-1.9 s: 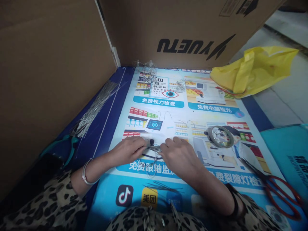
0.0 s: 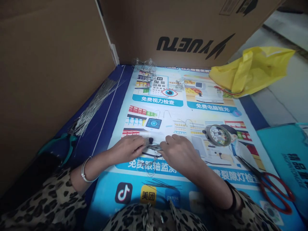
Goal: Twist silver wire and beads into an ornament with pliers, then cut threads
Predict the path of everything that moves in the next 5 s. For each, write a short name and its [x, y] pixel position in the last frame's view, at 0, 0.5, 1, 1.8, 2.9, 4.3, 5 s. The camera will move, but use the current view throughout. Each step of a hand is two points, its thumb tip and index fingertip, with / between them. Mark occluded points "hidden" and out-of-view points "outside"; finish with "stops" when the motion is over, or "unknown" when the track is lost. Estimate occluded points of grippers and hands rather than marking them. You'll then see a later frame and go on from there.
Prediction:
needle-nose pliers with yellow and black handles: [156, 148] [156, 147] [160, 145] [156, 149] [165, 154] [165, 109] [166, 115]
silver wire and bead ornament: [148, 160] [147, 159] [148, 159] [149, 160] [148, 146] [145, 141] [145, 141]
left hand: [143, 146]/[141, 150] [143, 146]/[143, 150] [142, 146]/[141, 150] [142, 148]/[142, 151] [142, 140]/[143, 142] [136, 131]/[139, 131] [138, 128]/[140, 129]
right hand: [162, 151]/[165, 150] [163, 148]/[165, 150] [165, 148]/[169, 147] [164, 151]/[165, 153] [169, 159]/[171, 155] [165, 112]/[169, 110] [167, 121]/[167, 122]

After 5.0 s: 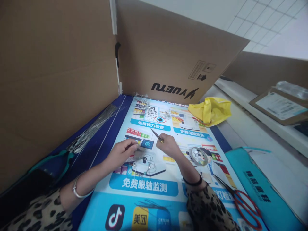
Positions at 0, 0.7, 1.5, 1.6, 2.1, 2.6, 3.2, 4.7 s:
needle-nose pliers with yellow and black handles: [158, 137] [155, 145] [155, 150] [154, 150] [154, 150] [154, 154] [155, 156] [146, 154]
left hand: [137, 146]/[138, 148] [145, 139]/[142, 145] [143, 139]/[140, 143] [143, 139]/[140, 143] [144, 139]/[140, 144] [147, 145]/[147, 150] [148, 147]/[149, 152] [145, 142]/[139, 147]
right hand: [159, 141]/[159, 143] [154, 147]/[154, 148] [160, 148]/[157, 145] [159, 148]/[157, 146] [158, 148]/[156, 146] [154, 154]/[158, 157] [155, 158]/[158, 160] [152, 152]/[149, 148]

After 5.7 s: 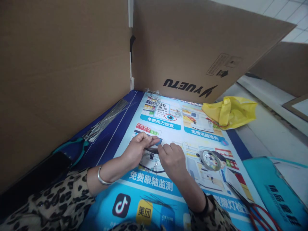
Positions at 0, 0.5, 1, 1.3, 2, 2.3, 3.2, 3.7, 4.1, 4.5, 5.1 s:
needle-nose pliers with yellow and black handles: [155, 150] [157, 153] [161, 156] [164, 155] [164, 156] [164, 157] [162, 160] stops
left hand: [155, 138]/[148, 143] [158, 143]/[154, 147] [155, 142]/[153, 147] [158, 148]/[155, 153] [156, 150]/[156, 150] [144, 156]/[146, 151] [146, 155]/[149, 153] [145, 155]/[147, 154] stops
right hand: [160, 149]/[159, 147] [156, 155]/[158, 155] [160, 158]/[162, 158] [165, 157]/[166, 157] [164, 159]/[167, 159] [168, 158]/[168, 159] [169, 160]/[167, 158] [169, 158]/[167, 156] [169, 158]/[166, 154] [169, 159]/[167, 156] [169, 159]/[167, 159]

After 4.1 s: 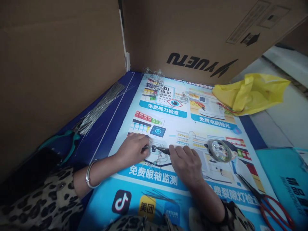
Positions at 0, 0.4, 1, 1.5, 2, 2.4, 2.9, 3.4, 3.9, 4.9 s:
needle-nose pliers with yellow and black handles: [166, 151] [165, 152] [165, 151] [166, 151] [165, 152] [163, 154] [158, 147] [156, 147] stops
left hand: [145, 148]/[146, 148] [145, 148]/[147, 148] [146, 149]/[148, 147] [149, 151]/[154, 145] [153, 150]/[153, 152] [150, 140]/[149, 142] [149, 148]/[150, 147] [148, 145]/[148, 145] [147, 143]/[143, 147] [151, 151]/[146, 150]
right hand: [173, 151]/[170, 147] [174, 152]/[171, 148] [173, 151]/[171, 151] [174, 150]/[173, 153] [173, 150]/[171, 153] [172, 154]/[170, 152] [166, 146]/[165, 149] [165, 147]/[165, 149] [163, 144]/[162, 146] [155, 147]/[151, 145]

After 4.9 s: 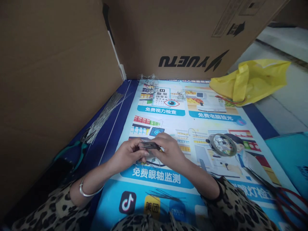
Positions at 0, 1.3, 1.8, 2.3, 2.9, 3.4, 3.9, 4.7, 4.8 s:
needle-nose pliers with yellow and black handles: [153, 146] [154, 142] [154, 142] [156, 138] [155, 150] [149, 159] stops
left hand: [148, 152]/[144, 151] [143, 148]/[143, 147] [143, 146]/[144, 146] [143, 143]/[142, 143] [142, 143]/[141, 146] [144, 144]/[143, 148] stops
right hand: [152, 147]/[148, 146] [154, 146]/[158, 146] [155, 145]/[158, 145] [156, 142]/[158, 141] [154, 151]/[151, 146] [153, 159]/[150, 153] [153, 158]/[150, 154] stops

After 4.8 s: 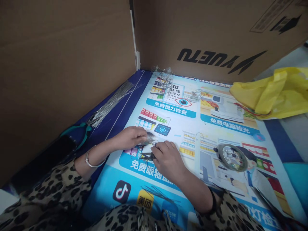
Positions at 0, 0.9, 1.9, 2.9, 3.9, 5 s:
needle-nose pliers with yellow and black handles: [150, 156] [150, 156] [150, 155] [150, 156] [155, 157] [160, 149]
silver wire and bead ornament: [147, 146] [148, 145] [151, 145] [151, 146] [152, 145] [155, 149]
left hand: [148, 138]/[144, 143] [152, 139]/[152, 138] [150, 144]/[149, 145] [150, 144]/[149, 144] [151, 143]/[150, 145] [150, 143]/[152, 143]
right hand: [154, 156]/[152, 151] [155, 156]/[152, 151] [155, 154]/[154, 152] [154, 156]/[152, 149] [157, 157]/[153, 149] [162, 153]/[165, 148]

